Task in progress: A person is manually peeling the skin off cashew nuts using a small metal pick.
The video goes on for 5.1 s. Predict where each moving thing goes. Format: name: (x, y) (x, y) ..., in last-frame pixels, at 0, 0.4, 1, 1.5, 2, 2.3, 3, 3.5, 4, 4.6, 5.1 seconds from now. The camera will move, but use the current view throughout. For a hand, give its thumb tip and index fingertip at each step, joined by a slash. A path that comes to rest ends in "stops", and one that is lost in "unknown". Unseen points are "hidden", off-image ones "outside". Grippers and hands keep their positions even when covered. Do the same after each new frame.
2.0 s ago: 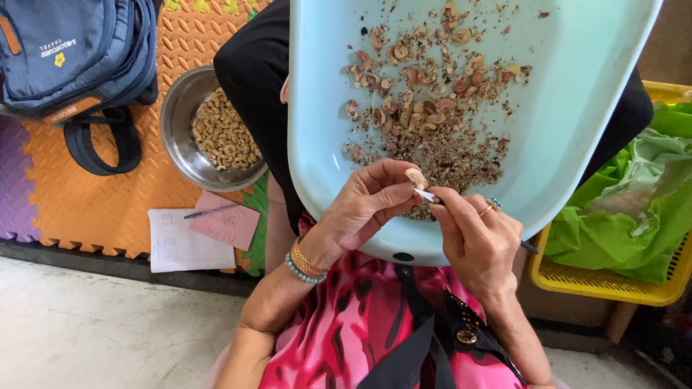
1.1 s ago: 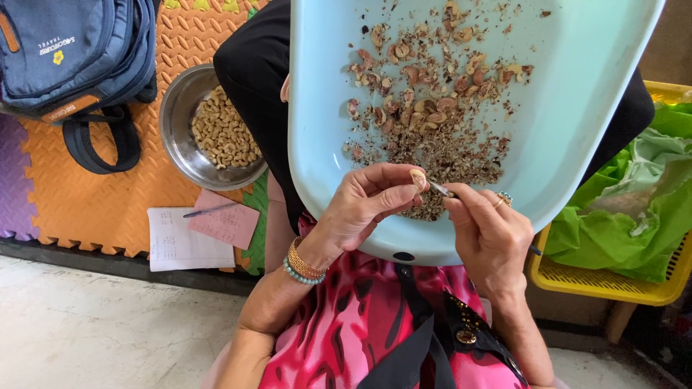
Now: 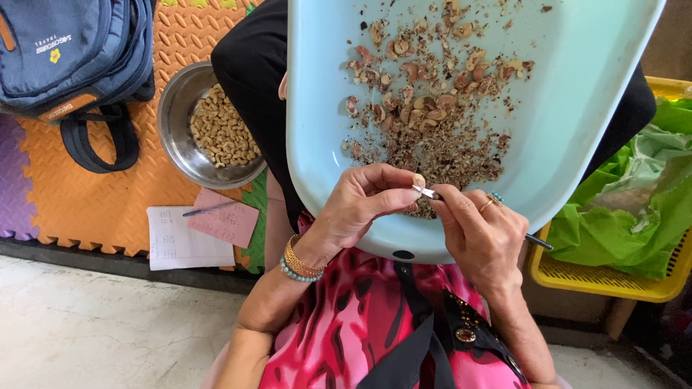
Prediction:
small metal peeling knife with black handle: (436, 194) (440, 179) (446, 187) (444, 186) (456, 175) (448, 190) (450, 173) (444, 187) (454, 168) (439, 186) (443, 170)
cashew nut: (418, 182) (424, 202) (426, 166) (426, 163) (432, 176) (424, 165) (432, 185) (426, 171) (435, 196) (418, 168) (426, 191)
left hand: (415, 196)/(417, 176) (416, 209)/(422, 190) (422, 176)/(426, 152) (423, 174)/(425, 151) (425, 188)/(430, 164) (419, 177)/(423, 153) (430, 195)/(432, 172) (423, 184)/(423, 163) (433, 208)/(433, 188) (417, 181)/(417, 162) (420, 201)/(422, 184)
right hand: (441, 198)/(436, 190) (447, 189)/(443, 180) (451, 191)/(443, 176) (448, 192)/(444, 175) (461, 182)/(455, 169) (453, 196)/(447, 182) (458, 182)/(452, 169) (449, 193)/(443, 182) (461, 176)/(454, 165) (445, 192)/(439, 180) (450, 178)/(444, 163)

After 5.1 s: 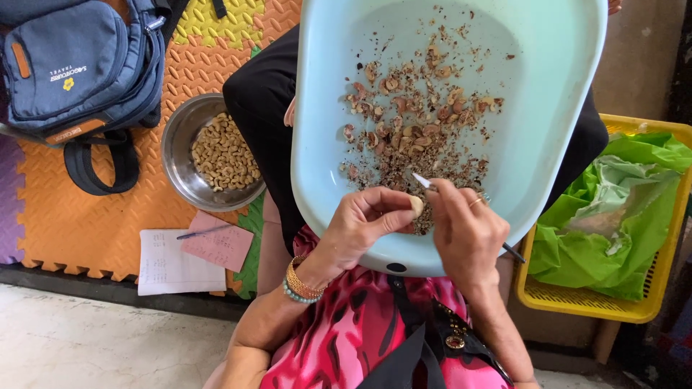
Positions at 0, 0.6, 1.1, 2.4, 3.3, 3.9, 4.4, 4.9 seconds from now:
small metal peeling knife with black handle: (430, 187) (456, 184) (460, 185) (465, 185) (445, 207) (439, 207) (442, 198) (435, 202)
cashew nut: hidden hidden hidden (452, 168) (439, 188) (431, 193) (424, 189) (421, 187)
left hand: (411, 213)/(412, 199) (221, 162)/(211, 154) (339, 69)/(349, 41) (455, 184)/(465, 159) (438, 203)/(453, 176) (428, 209)/(442, 181) (428, 211)/(435, 176) (423, 204)/(431, 173)
right hand: (436, 194)/(431, 181) (461, 191)/(456, 186) (464, 193)/(461, 184) (470, 188)/(461, 178) (451, 210)/(441, 201) (445, 211)/(437, 202) (450, 203)/(443, 190) (442, 206)/(435, 196)

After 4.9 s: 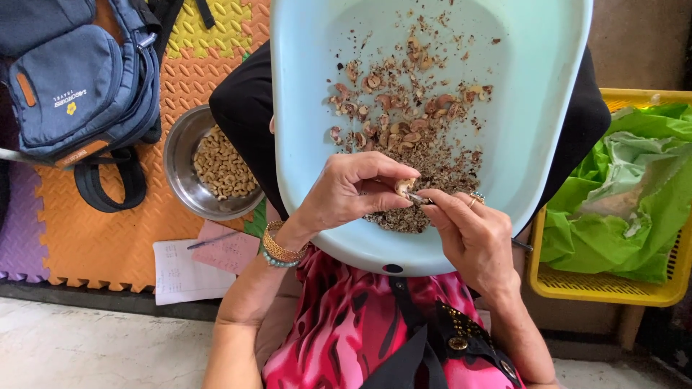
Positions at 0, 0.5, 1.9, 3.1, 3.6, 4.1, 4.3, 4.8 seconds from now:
cashew nut: (404, 187) (401, 184) (403, 189) (410, 202) (403, 200) stops
left hand: (408, 205)/(414, 172) (404, 202)/(410, 171) (402, 196)/(405, 180) (404, 216)/(408, 192) (405, 216)/(409, 189) stops

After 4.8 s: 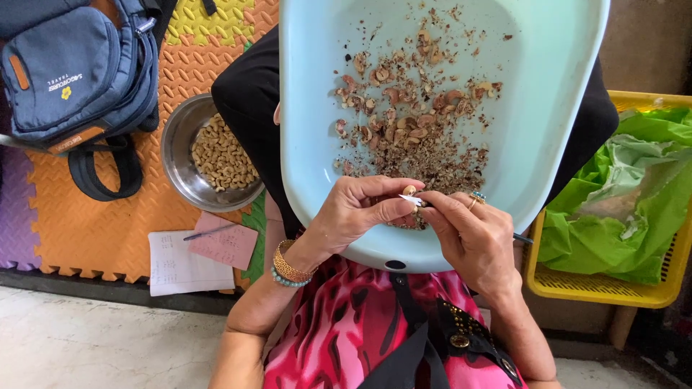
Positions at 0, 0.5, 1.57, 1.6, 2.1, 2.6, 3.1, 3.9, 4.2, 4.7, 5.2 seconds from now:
small metal peeling knife with black handle: (422, 202) (437, 194) (418, 198) (422, 193) (418, 202) (441, 184) (429, 193) (434, 201) (438, 197) (430, 198) (424, 200)
cashew nut: (410, 197) (406, 199) (405, 200) (405, 200) (404, 196) (401, 199) (406, 198) (412, 205) (416, 196) (406, 183) (404, 184)
left hand: (410, 208)/(417, 182) (405, 208)/(412, 184) (405, 209)/(413, 184) (405, 209)/(412, 184) (406, 206)/(412, 181) (402, 209)/(410, 186) (407, 208)/(410, 187) (409, 211)/(410, 189) (416, 210)/(413, 185) (407, 198)/(401, 174) (405, 196)/(395, 174)
right hand: (428, 206)/(424, 196) (443, 197)/(438, 186) (429, 203)/(423, 191) (431, 202)/(425, 190) (422, 205)/(418, 197) (446, 189)/(440, 178) (417, 202)/(419, 185) (423, 208)/(418, 201) (424, 205)/(427, 194) (434, 203)/(424, 189) (431, 206)/(423, 193)

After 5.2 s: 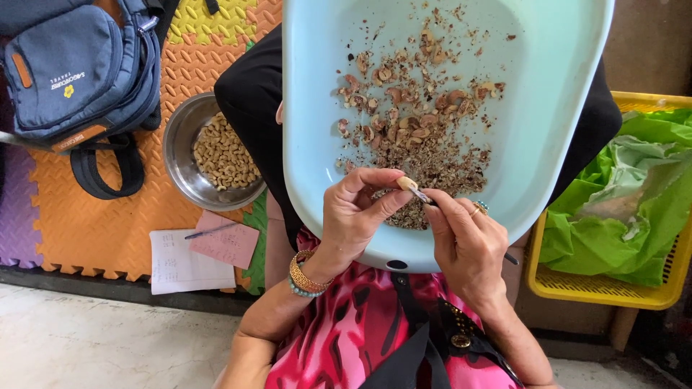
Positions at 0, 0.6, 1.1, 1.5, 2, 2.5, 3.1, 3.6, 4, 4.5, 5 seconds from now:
small metal peeling knife with black handle: (427, 200) (442, 185) (469, 184) (468, 182) (469, 182) (481, 182) (477, 195) (467, 195) (464, 199) (443, 202) (441, 200)
cashew nut: (407, 184) (409, 200) hidden hidden hidden hidden hidden hidden hidden hidden hidden
cashew nut: hidden hidden hidden hidden hidden (434, 127) (445, 198) (437, 190) (429, 189) (426, 185) (421, 184)
left hand: (408, 196)/(398, 174) (408, 215)/(406, 178) (220, 144)/(212, 135) (300, 121)/(301, 111) (423, 120)/(433, 114) (427, 130)/(436, 124) (438, 201)/(444, 179) (434, 204)/(436, 173) (430, 208)/(430, 170) (427, 202)/(428, 164) (423, 200)/(422, 165)
right hand: (434, 206)/(426, 192) (447, 191)/(441, 179) (473, 189)/(465, 184) (473, 189)/(466, 182) (473, 187)/(466, 181) (479, 185)/(471, 175) (449, 205)/(458, 191) (446, 191)/(449, 188) (454, 197)/(449, 186) (447, 204)/(438, 191) (447, 205)/(439, 192)

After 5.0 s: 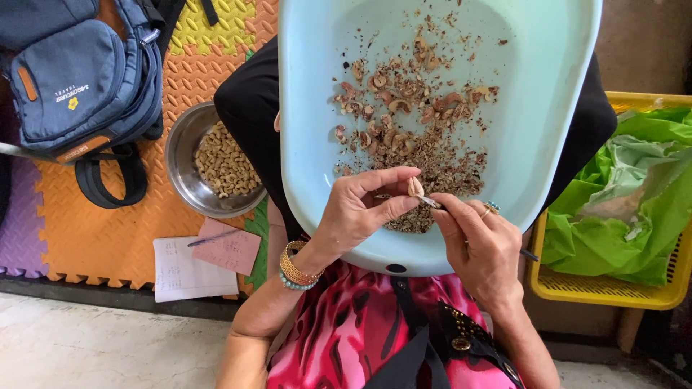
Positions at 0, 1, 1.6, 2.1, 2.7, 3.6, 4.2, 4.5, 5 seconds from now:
small metal peeling knife with black handle: (436, 204) (430, 200) (430, 201) (427, 201) (417, 200) (403, 195) (422, 193) (430, 200) (435, 204)
cashew nut: (415, 188) (413, 183) (413, 183) (413, 186) (404, 186) (391, 186) (398, 192) (410, 198) (407, 207)
left hand: (417, 204)/(415, 169) (415, 200)/(417, 165) (411, 202)/(407, 163) (410, 205)/(402, 174) (401, 204)/(389, 186) (388, 201)/(372, 189) (398, 209)/(392, 180) (411, 216)/(410, 183) (408, 220)/(410, 192)
right hand: (442, 208)/(433, 196) (436, 205)/(431, 194) (436, 204)/(431, 194) (433, 206)/(428, 195) (425, 205)/(418, 193) (410, 202)/(406, 192) (424, 196)/(416, 187) (418, 207)/(418, 194) (428, 207)/(419, 198)

